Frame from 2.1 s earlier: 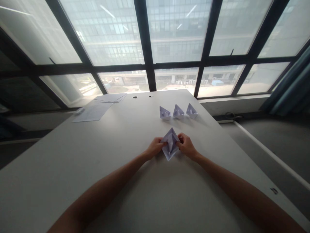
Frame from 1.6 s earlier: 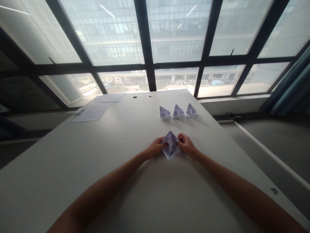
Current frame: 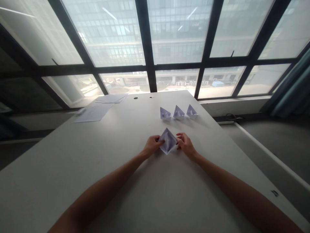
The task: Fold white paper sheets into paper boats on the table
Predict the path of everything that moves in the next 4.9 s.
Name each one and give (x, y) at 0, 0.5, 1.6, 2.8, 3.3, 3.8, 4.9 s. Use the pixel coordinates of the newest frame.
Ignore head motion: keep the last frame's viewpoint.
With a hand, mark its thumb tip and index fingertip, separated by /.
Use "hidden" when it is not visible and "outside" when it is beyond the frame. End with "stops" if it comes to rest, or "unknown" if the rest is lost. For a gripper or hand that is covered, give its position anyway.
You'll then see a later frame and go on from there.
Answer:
white paper boat: (168, 141) (149, 120) (150, 117) stops
left hand: (165, 140)/(164, 142) (151, 123)/(147, 124) (163, 147)/(159, 136) (166, 150)/(167, 140) stops
right hand: (176, 139)/(176, 136) (177, 139)/(176, 140) (177, 141)/(174, 136) (167, 149)/(165, 139) stops

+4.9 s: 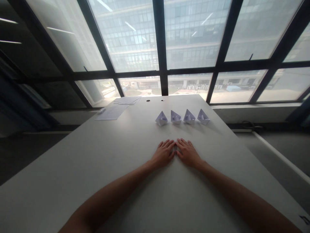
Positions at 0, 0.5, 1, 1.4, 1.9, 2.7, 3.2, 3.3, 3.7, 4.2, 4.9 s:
white paper boat: (162, 119) (162, 119) (162, 117) (181, 139) (179, 151) (178, 152) (179, 152) (180, 153) (180, 152) (183, 148) (178, 141)
right hand: (177, 151)/(175, 142) (178, 151)/(175, 143) (178, 151)/(175, 143) (185, 137)/(184, 132) (181, 141)/(181, 148) (178, 145)/(179, 145) (181, 142)/(181, 142) (180, 143)/(181, 143) (183, 140)/(183, 143) (193, 133)/(189, 137) (183, 140)/(181, 140)

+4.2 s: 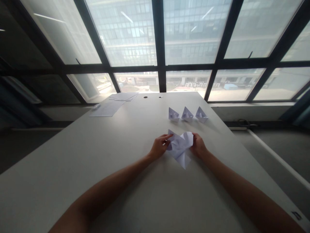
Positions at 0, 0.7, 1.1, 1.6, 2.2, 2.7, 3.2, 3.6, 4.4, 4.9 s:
white paper boat: (180, 146) (176, 139) (175, 133) (177, 134) (174, 140) (172, 137) (169, 146) (166, 147) (172, 162) (171, 162)
left hand: (170, 142)/(174, 135) (171, 143)/(166, 127) (165, 136)/(161, 126) (162, 141)/(162, 124) (163, 136)/(161, 128) (156, 131)/(156, 130) (154, 135)/(157, 130) (150, 133)/(149, 123) (175, 159)/(181, 148) (171, 148)/(168, 137)
right hand: (190, 132)/(187, 135) (180, 138)/(179, 138) (186, 134)/(185, 133) (194, 130)/(195, 134) (192, 131)/(192, 136) (194, 132)/(192, 130) (190, 135)/(191, 130) (189, 138)/(186, 136) (192, 135)/(188, 133) (179, 143)/(177, 136)

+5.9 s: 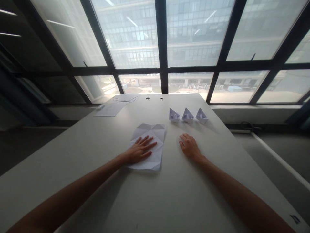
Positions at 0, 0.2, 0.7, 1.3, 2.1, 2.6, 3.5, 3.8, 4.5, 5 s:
white paper boat: (148, 148) (143, 146) (137, 143) stops
white paper boat: (174, 115) (174, 115) (174, 115) (174, 115) (168, 128) (173, 141) (176, 150) (176, 147) (174, 147) (175, 144)
left hand: (151, 152)/(156, 143) (146, 151)/(152, 140) (166, 133)/(165, 128) (162, 134)/(160, 129) (164, 129)/(161, 124) (168, 139)/(173, 133) (169, 146)/(173, 130) (168, 142)/(171, 128) (172, 139)/(173, 142) (171, 138)/(171, 142)
right hand: (181, 142)/(180, 136) (181, 142)/(180, 136) (181, 142)/(180, 136) (186, 131)/(184, 127) (176, 137)/(173, 137) (175, 138)/(176, 141) (177, 139)/(179, 145) (182, 136)/(183, 140) (180, 136)/(180, 140) (182, 134)/(183, 139)

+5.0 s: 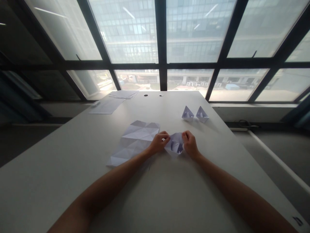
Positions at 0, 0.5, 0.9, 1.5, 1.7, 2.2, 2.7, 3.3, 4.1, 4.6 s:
white paper boat: (175, 144) (169, 138) (169, 138) (165, 136) (166, 137) (173, 140) (177, 144) (176, 143) (172, 151) (173, 144)
left hand: (170, 138)/(170, 142) (164, 131)/(167, 129) (163, 131)/(166, 128) (160, 130)/(162, 133) (161, 129)/(162, 128) (168, 134)/(166, 124) (170, 138)/(170, 126) (171, 138)/(171, 129) (173, 143)/(174, 140) (164, 131)/(167, 133)
right hand: (183, 133)/(183, 138) (176, 144)/(177, 147) (174, 150)/(175, 153) (172, 151)/(172, 154) (173, 150)/(172, 155) (175, 143)/(177, 141) (183, 135)/(183, 144) (187, 135)/(192, 139) (176, 140)/(178, 146) (181, 135)/(184, 142)

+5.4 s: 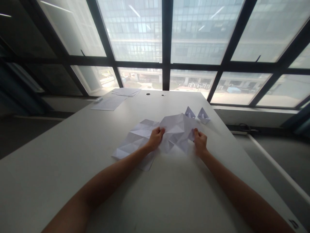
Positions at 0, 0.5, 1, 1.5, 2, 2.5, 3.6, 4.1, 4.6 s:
white paper boat: (177, 133) (178, 134) (170, 131) (176, 125) (158, 141) (140, 144) (141, 141) (140, 141) (146, 142)
left hand: (167, 129)/(167, 131) (163, 126)/(162, 128) (161, 126)/(160, 130) (156, 123)/(154, 120) (139, 144)/(137, 137) (126, 157)/(117, 147) (134, 169)/(146, 148) (122, 134)/(122, 126) (134, 148)/(131, 136)
right hand: (195, 128)/(197, 137) (197, 127)/(199, 132) (185, 137)/(191, 128) (205, 127)/(204, 123) (186, 125)/(184, 124) (160, 123)/(159, 121) (151, 125)/(151, 120) (163, 119)/(167, 116) (156, 135)/(154, 134)

